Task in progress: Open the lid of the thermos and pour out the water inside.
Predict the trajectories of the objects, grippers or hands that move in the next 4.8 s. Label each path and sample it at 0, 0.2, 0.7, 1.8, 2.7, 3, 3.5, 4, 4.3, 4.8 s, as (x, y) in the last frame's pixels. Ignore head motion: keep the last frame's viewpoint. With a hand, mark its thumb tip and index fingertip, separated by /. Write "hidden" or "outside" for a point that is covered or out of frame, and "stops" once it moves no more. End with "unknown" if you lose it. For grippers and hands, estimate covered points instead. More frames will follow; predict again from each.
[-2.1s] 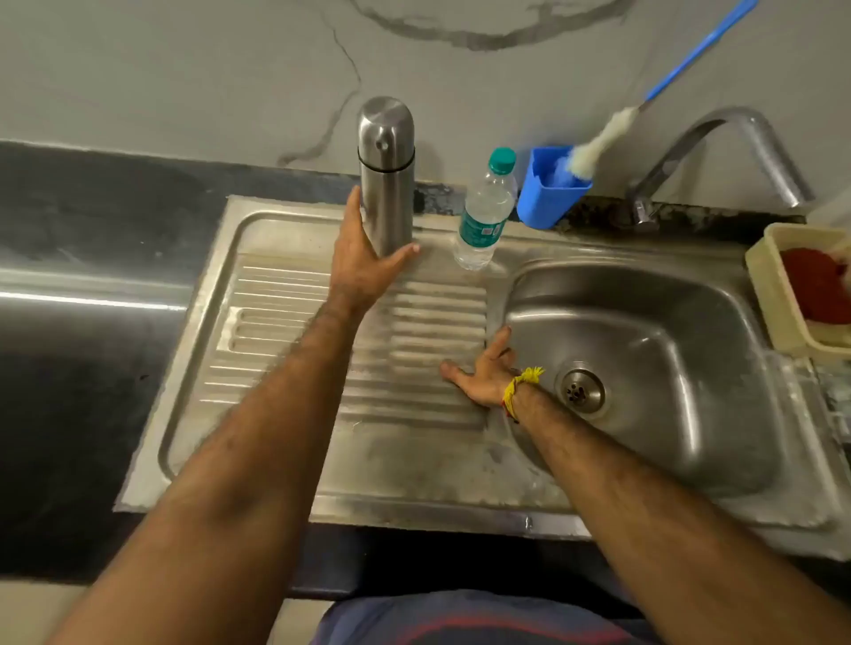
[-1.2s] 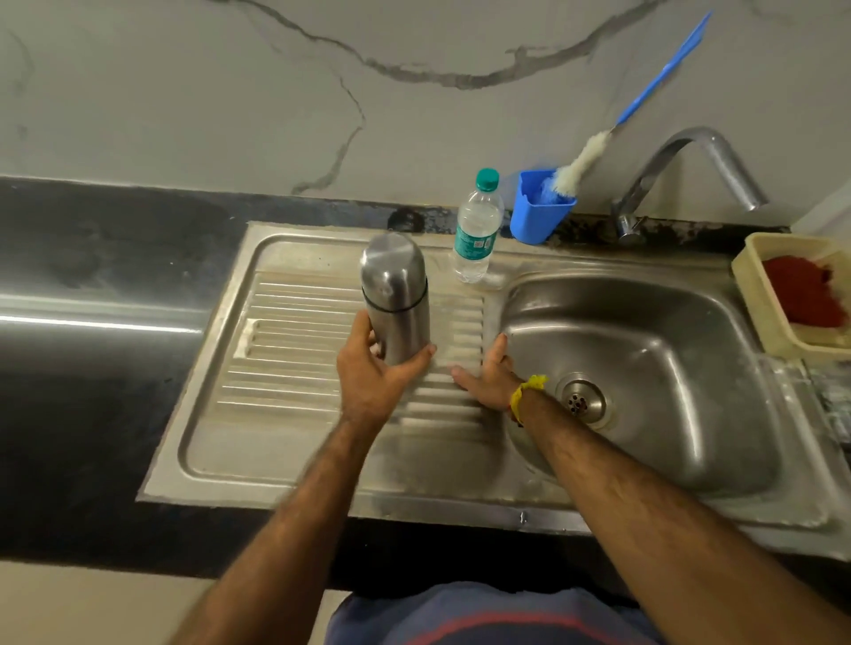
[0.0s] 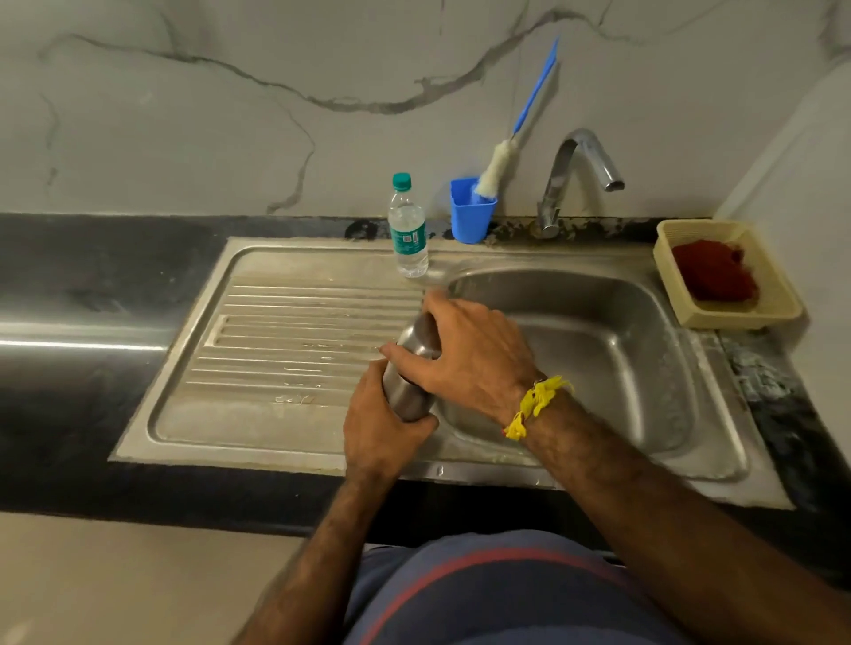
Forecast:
stainless steel thermos body: (404, 392) (407, 400) (388, 404) (366, 402) (324, 387) (325, 388) (350, 371) (451, 418) (461, 406) (403, 393)
steel cup-shaped thermos lid: (422, 339) (431, 359) (405, 369) (385, 350) (376, 314) stops
black thermos stopper: hidden hidden hidden (371, 371) (315, 344) (320, 343) (357, 311) (482, 369) (498, 351) (428, 350)
left hand: (434, 416)/(396, 364) (430, 427)/(408, 369) (419, 426)/(389, 368) (396, 425)/(367, 378) (354, 402)/(317, 370) (354, 403)/(318, 367) (379, 395)/(345, 352) (475, 451)/(459, 396) (497, 435)/(459, 384) (429, 427)/(403, 372)
right hand: (382, 349)/(430, 324) (395, 382)/(418, 340) (397, 397)/(374, 345) (379, 389)/(368, 329) (364, 335)/(383, 294) (361, 333)/(389, 287) (321, 325)/(370, 317) (442, 385)/(479, 358) (461, 358)/(511, 345) (418, 390)/(397, 325)

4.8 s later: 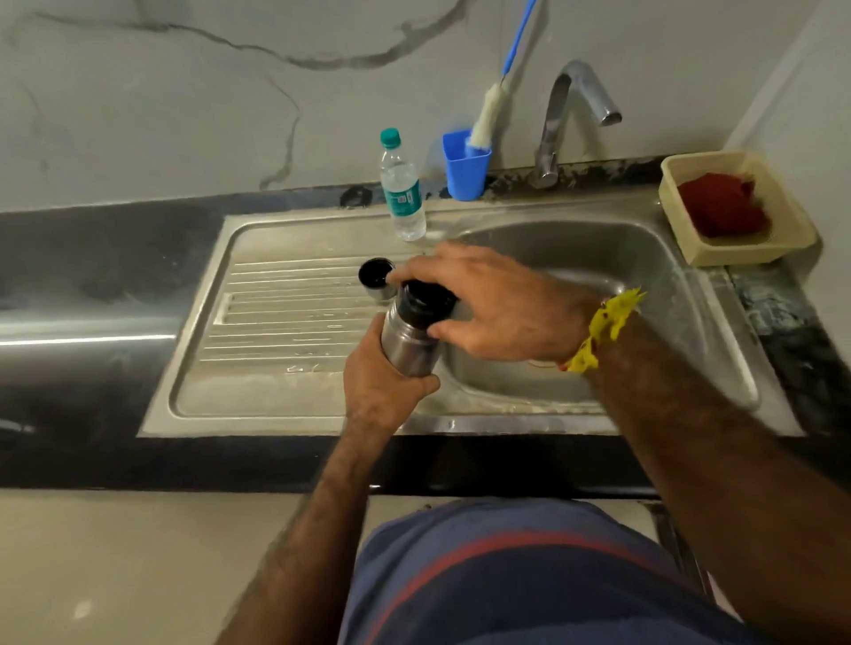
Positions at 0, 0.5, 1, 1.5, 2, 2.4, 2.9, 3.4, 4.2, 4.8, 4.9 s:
stainless steel thermos body: (408, 350) (392, 340) (387, 347) (362, 357) (307, 352) (299, 365) (293, 362) (406, 325) (437, 356) (435, 365) (435, 364)
black thermos stopper: (427, 301) (405, 294) (400, 291) (390, 278) (407, 325) (354, 325) (341, 321) stops
left hand: (436, 381)/(406, 329) (416, 371)/(393, 317) (419, 370)/(383, 321) (399, 383)/(353, 340) (346, 371)/(296, 342) (333, 382)/(291, 352) (328, 381)/(286, 351) (422, 371)/(394, 312) (443, 387)/(440, 337) stops
right hand: (419, 341)/(394, 279) (373, 316)/(377, 273) (366, 324)/(384, 275) (390, 310)/(386, 253) (396, 350)/(407, 316) (344, 349)/(352, 314) (397, 334)/(412, 314) (570, 360)/(587, 360) (597, 349)/(601, 354) stops

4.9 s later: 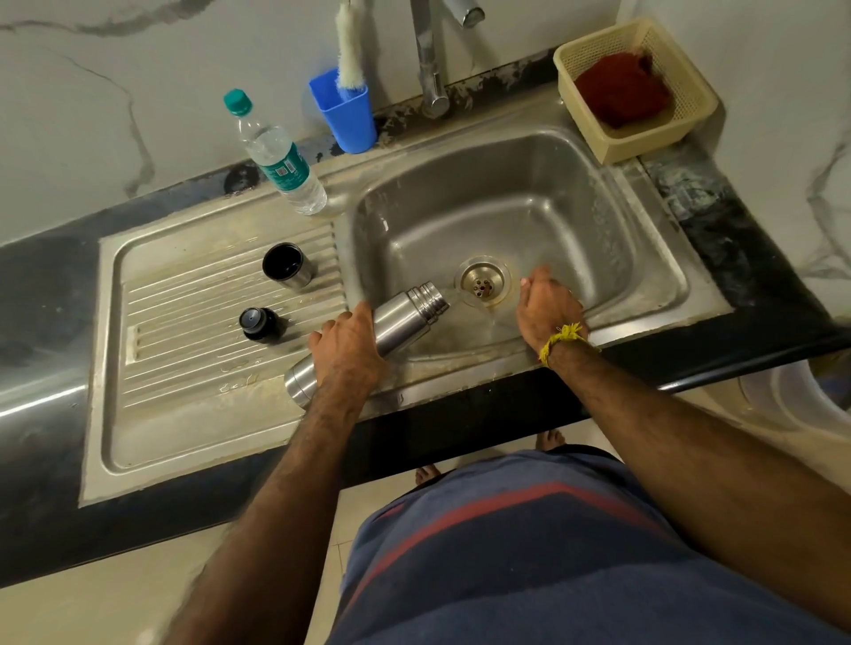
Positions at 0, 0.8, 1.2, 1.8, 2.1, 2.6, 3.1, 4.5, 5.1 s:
stainless steel thermos body: (368, 342) (366, 332) (371, 327) (371, 322) (370, 319) (364, 312) (369, 270) (405, 271) (361, 285)
left hand: (379, 366)/(368, 315) (375, 355)/(370, 306) (374, 352)/(374, 305) (376, 346)/(377, 299) (375, 343)/(377, 294) (372, 331)/(374, 280) (385, 298)/(388, 246) (412, 317)/(395, 250) (390, 318)/(338, 264)

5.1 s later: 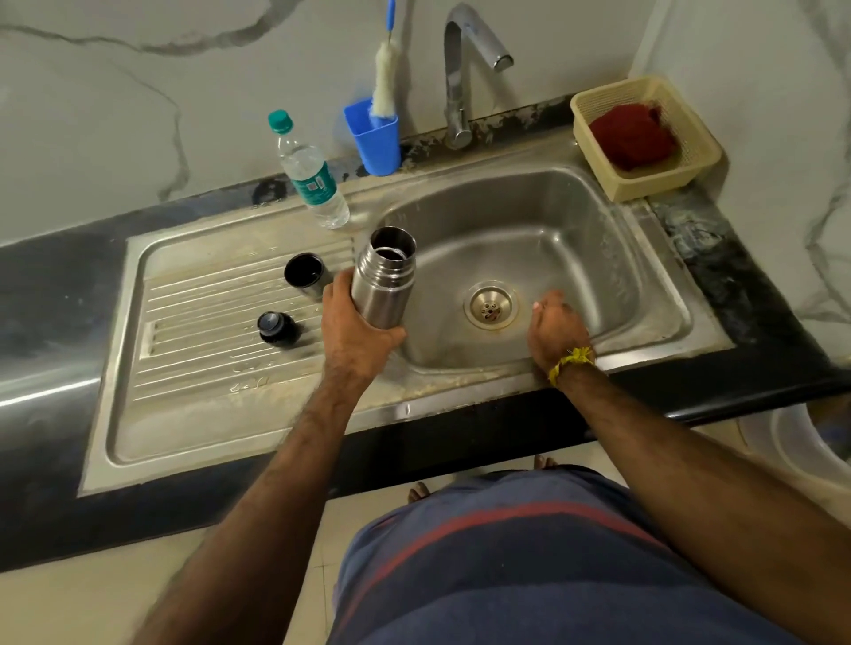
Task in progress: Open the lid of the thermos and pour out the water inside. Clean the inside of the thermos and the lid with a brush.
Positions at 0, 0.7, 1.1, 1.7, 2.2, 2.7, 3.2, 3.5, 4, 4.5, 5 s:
stainless steel thermos body: (380, 295) (323, 298) (305, 297) (301, 304) stops
blue and white bottle brush: (387, 55) (387, 55) (387, 55) (387, 55) (387, 55) (387, 55) (387, 55) (347, 55) (356, 14) (451, 68) (513, 215)
left hand: (406, 329)/(360, 274) (365, 320)/(300, 284) (347, 321)/(283, 291) (350, 322)/(298, 329) (413, 285)/(390, 253) (378, 290)/(364, 253) (378, 292)/(363, 252) (381, 290)/(360, 250) (379, 296)/(364, 249) (400, 288)/(384, 268) (349, 315)/(274, 310)
right hand: (539, 303)/(545, 308) (532, 308)/(538, 314) (526, 305)/(530, 308) (503, 277)/(507, 282) (483, 198)/(486, 210) (391, 66)/(410, 63) (367, 30)/(381, 29) (325, 43)/(338, 38) outside (457, 35)/(471, 35) (516, 194)/(524, 194)

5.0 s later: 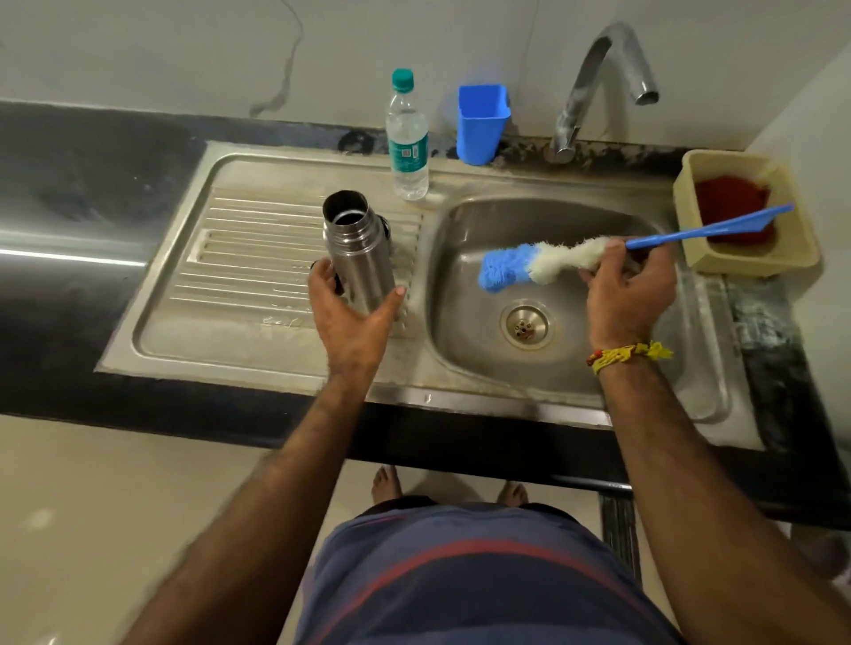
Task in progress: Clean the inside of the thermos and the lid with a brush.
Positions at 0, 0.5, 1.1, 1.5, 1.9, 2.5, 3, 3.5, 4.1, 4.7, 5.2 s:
stainless steel thermos body: (362, 263) (446, 236) (437, 230) (439, 237) (447, 245) (507, 250) (541, 237) (536, 240) (538, 231) (513, 243) (534, 238)
blue and white bottle brush: (598, 250) (646, 258) (764, 254) (738, 257) (690, 249) (655, 229) (702, 209) (696, 207) (660, 212) (609, 227) (625, 232)
left hand: (408, 292)/(337, 262) (455, 283)/(428, 224) (449, 268)/(452, 203) (455, 273)/(464, 212) (468, 276)/(482, 216) (516, 291)/(528, 221) (544, 282)/(558, 209) (543, 285)/(551, 211) (533, 274)/(543, 204) (527, 285)/(523, 217) (534, 279)/(549, 219)
right hand: (615, 233)/(622, 235) (671, 255)/(676, 255) (794, 251)/(797, 251) (756, 250)/(756, 249) (697, 242)/(699, 241) (777, 186)/(751, 194) (814, 165)/(762, 183) (788, 161)/(740, 181) (705, 172)/(668, 191) (642, 200)/(618, 212) (656, 222)/(637, 225)

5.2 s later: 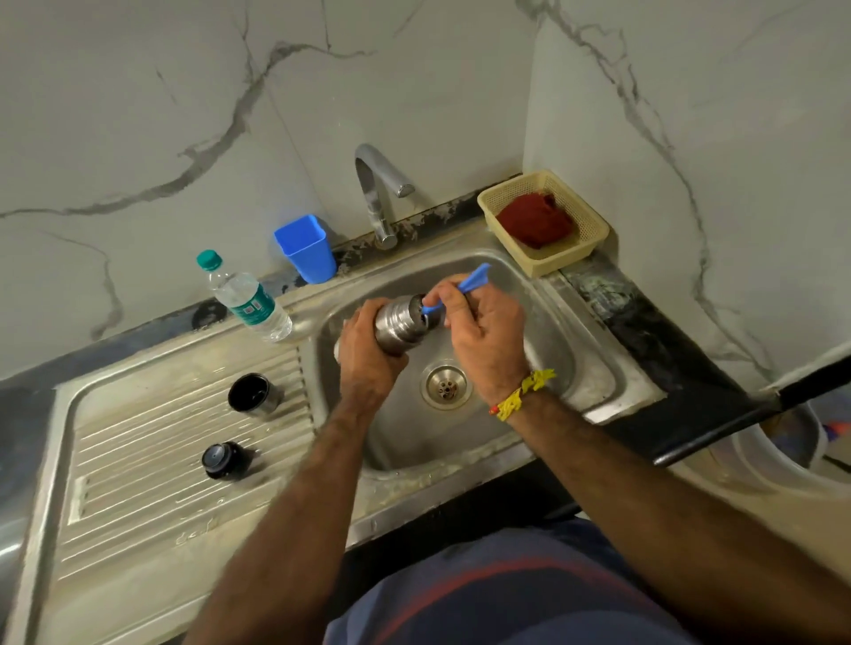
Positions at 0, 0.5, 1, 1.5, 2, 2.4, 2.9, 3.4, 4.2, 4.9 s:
stainless steel thermos body: (387, 328) (376, 325) (375, 332) (370, 329) (346, 312) (353, 324) (355, 301) (359, 263) (384, 311) (391, 333)
blue and white bottle brush: (424, 311) (423, 302) (410, 308) (402, 318) (415, 329) (424, 344) (442, 313) (477, 279) (493, 290) (440, 319)
left hand: (407, 360)/(390, 308) (396, 355)/(376, 301) (392, 365)/(377, 314) (386, 361)/(378, 311) (359, 335)/(364, 293) (362, 343)/(372, 301) (378, 330)/(375, 280) (377, 296)/(377, 244) (407, 299)/(370, 285) (364, 308)/(389, 318)
right hand: (450, 285)/(440, 293) (449, 270)/(439, 279) (444, 281)/(438, 280) (433, 295)/(440, 287) (460, 337)/(470, 340) (466, 345)/(479, 365) (479, 311)/(497, 315) (534, 285)/(580, 288) (542, 348)/(537, 334) (468, 340)/(458, 328)

